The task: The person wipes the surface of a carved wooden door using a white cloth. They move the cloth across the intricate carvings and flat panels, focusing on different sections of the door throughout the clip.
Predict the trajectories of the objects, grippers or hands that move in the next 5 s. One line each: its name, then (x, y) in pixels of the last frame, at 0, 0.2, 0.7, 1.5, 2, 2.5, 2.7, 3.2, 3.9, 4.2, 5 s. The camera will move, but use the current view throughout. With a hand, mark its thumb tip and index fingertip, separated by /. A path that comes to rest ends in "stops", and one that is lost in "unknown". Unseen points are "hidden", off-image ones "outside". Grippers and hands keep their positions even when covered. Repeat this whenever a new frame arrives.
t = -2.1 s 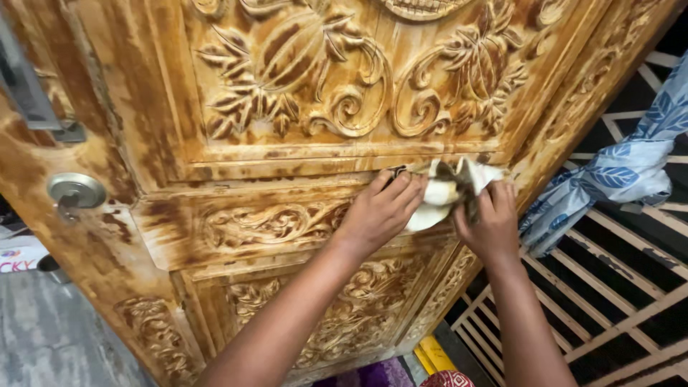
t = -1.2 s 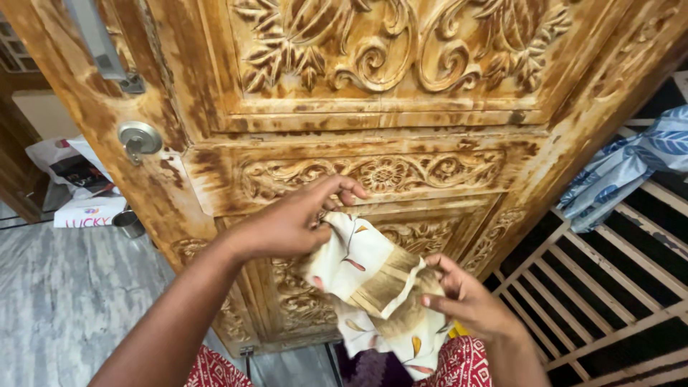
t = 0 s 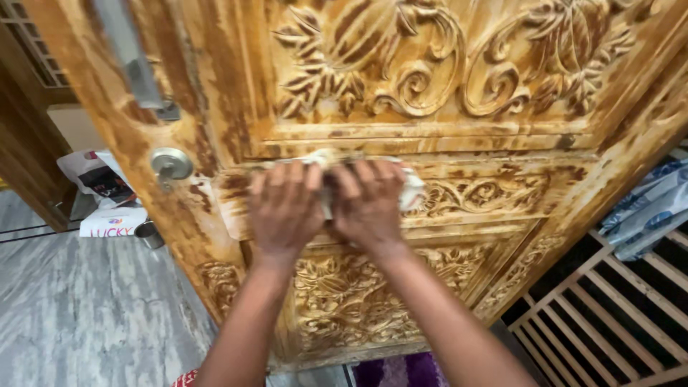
white patterned cloth: (328, 177) (307, 181) (482, 177) (442, 177) (273, 178) (458, 172) (519, 171) (551, 166) (286, 178) (334, 184) (582, 160)
left hand: (318, 175)/(313, 161) (287, 184)/(284, 164) (465, 176)/(469, 152) (426, 185)/(428, 157) (257, 180)/(254, 160) (446, 180)/(447, 153) (513, 174)/(509, 149) (535, 188)/(542, 156) (272, 185)/(271, 161) (321, 187)/(321, 161) (548, 193)/(569, 162)
right hand: (332, 177)/(336, 164) (320, 190)/(315, 169) (485, 168)/(500, 156) (438, 178)/(460, 159) (278, 193)/(279, 166) (453, 178)/(470, 155) (514, 175)/(530, 160) (546, 172)/(568, 161) (292, 189)/(300, 162) (342, 190)/(348, 162) (566, 159)/(594, 155)

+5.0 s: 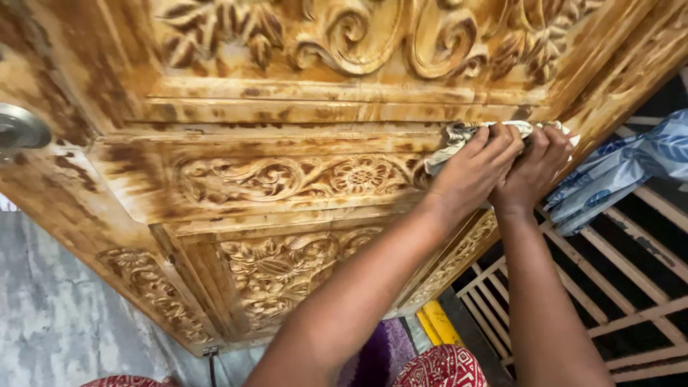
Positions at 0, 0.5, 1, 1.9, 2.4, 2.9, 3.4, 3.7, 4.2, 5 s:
white patterned cloth: (516, 138) (392, 150) (137, 164) (463, 142) (492, 144) (267, 159) (194, 176) (352, 160) (523, 138) (240, 165)
left hand: (480, 174)/(503, 140) (367, 165)/(372, 128) (117, 177)/(95, 136) (448, 146)/(455, 120) (460, 185)/(476, 133) (243, 162)/(237, 130) (171, 169)/(150, 137) (333, 162)/(336, 131) (500, 162)/(510, 129) (211, 162)/(206, 137)
right hand: (500, 136)/(528, 132) (390, 165)/(411, 134) (162, 182)/(156, 139) (457, 146)/(476, 131) (487, 149)/(506, 133) (275, 176)/(284, 138) (220, 175)/(214, 140) (364, 158)/(373, 136) (510, 138)/(531, 134) (256, 170)/(268, 147)

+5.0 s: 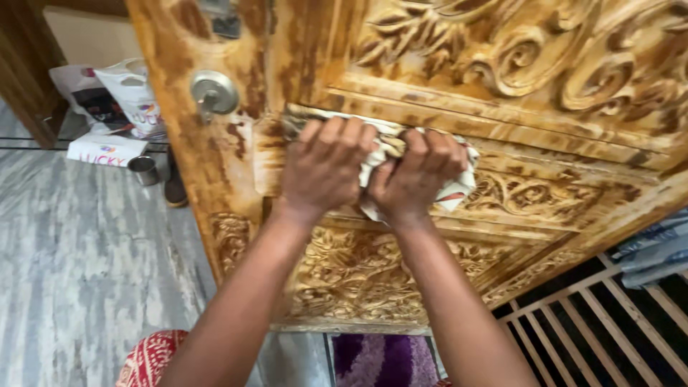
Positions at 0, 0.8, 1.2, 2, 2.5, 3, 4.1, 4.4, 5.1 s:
white patterned cloth: (385, 151) (472, 167) (611, 177) (448, 163) (315, 153) (477, 174) (522, 176) (395, 161) (428, 166)
left hand: (368, 144)/(370, 123) (454, 163)/(467, 137) (578, 185)/(604, 162) (424, 166)/(436, 137) (298, 146)/(293, 117) (462, 171)/(468, 144) (493, 183)/(514, 155) (368, 168)/(380, 134) (409, 164)/(415, 133)
right hand: (391, 158)/(409, 140) (481, 171)/(495, 153) (605, 167)/(622, 167) (452, 171)/(475, 150) (327, 159)/(337, 129) (482, 176)/(506, 158) (519, 177)/(550, 166) (402, 164)/(427, 143) (432, 168)/(456, 147)

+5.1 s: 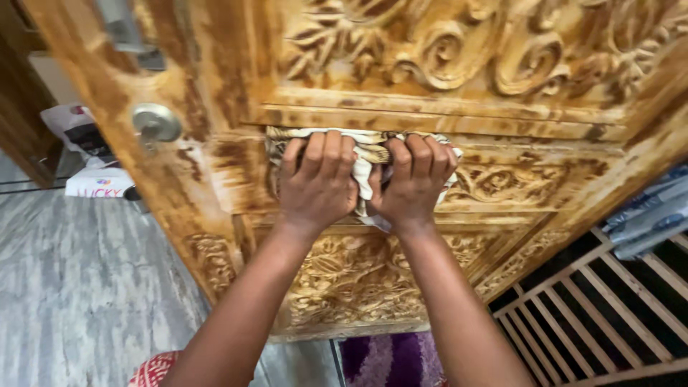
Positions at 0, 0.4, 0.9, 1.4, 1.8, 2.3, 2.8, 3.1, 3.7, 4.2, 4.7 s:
white patterned cloth: (367, 163) (501, 165) (574, 172) (410, 166) (273, 164) (370, 169) (550, 174) (587, 171) (387, 168) (269, 177) (427, 168)
left hand: (348, 163)/(346, 133) (481, 169)/(489, 139) (544, 189)/(565, 156) (393, 169)/(395, 141) (256, 158)/(249, 135) (352, 171)/(353, 138) (526, 176)/(539, 149) (565, 194)/(582, 158) (365, 172)/(368, 143) (250, 177)/(241, 145) (408, 174)/(415, 143)
right hand: (374, 165)/(391, 142) (494, 160)/(520, 147) (577, 172)/(601, 160) (413, 175)/(436, 150) (289, 168)/(295, 142) (377, 172)/(393, 146) (537, 164)/(570, 154) (576, 170)/(608, 163) (387, 178)/(408, 152) (288, 181)/(289, 152) (428, 174)/(448, 147)

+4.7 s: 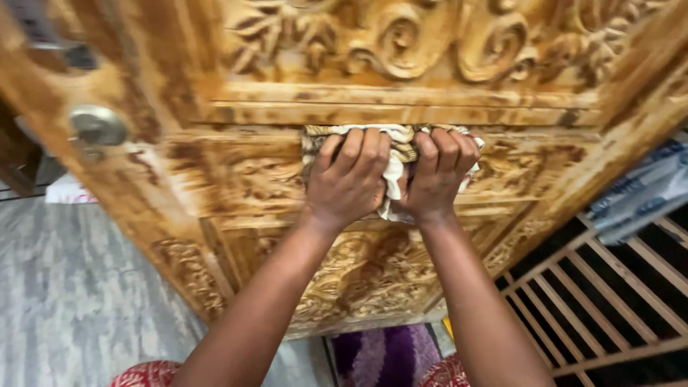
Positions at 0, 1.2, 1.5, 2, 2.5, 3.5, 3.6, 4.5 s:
white patterned cloth: (397, 159) (383, 156) (244, 160) (349, 165) (525, 157) (412, 160) (351, 163) (379, 164)
left hand: (378, 165)/(382, 133) (356, 161)/(368, 130) (232, 173)/(216, 135) (333, 165)/(330, 135) (513, 171)/(516, 138) (390, 170)/(397, 135) (328, 167)/(330, 131) (364, 165)/(362, 133)
right hand: (399, 165)/(418, 138) (375, 162)/(406, 138) (266, 165)/(260, 139) (367, 160)/(361, 140) (534, 146)/(546, 139) (415, 166)/(431, 140) (362, 168)/(371, 138) (393, 163)/(400, 138)

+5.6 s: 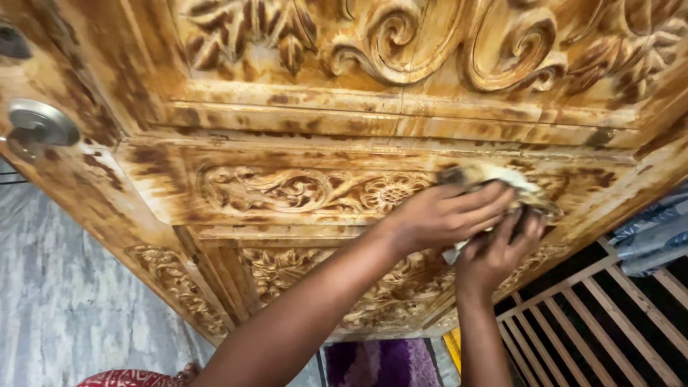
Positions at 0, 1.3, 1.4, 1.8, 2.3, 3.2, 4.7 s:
white patterned cloth: (501, 189) (424, 224) (381, 237) (397, 238) (436, 220) (476, 212) (233, 239)
left hand: (483, 205)/(513, 205) (387, 253)/(403, 238) (350, 273)/(360, 253) (385, 251)/(394, 234) (405, 255)/(418, 234) (451, 245)/(465, 222) (182, 275)/(191, 250)
right hand: (492, 218)/(518, 199) (445, 224)/(441, 217) (388, 241)/(384, 235) (407, 246)/(410, 237) (436, 235)/(437, 220) (465, 227)/(491, 207) (256, 258)/(250, 256)

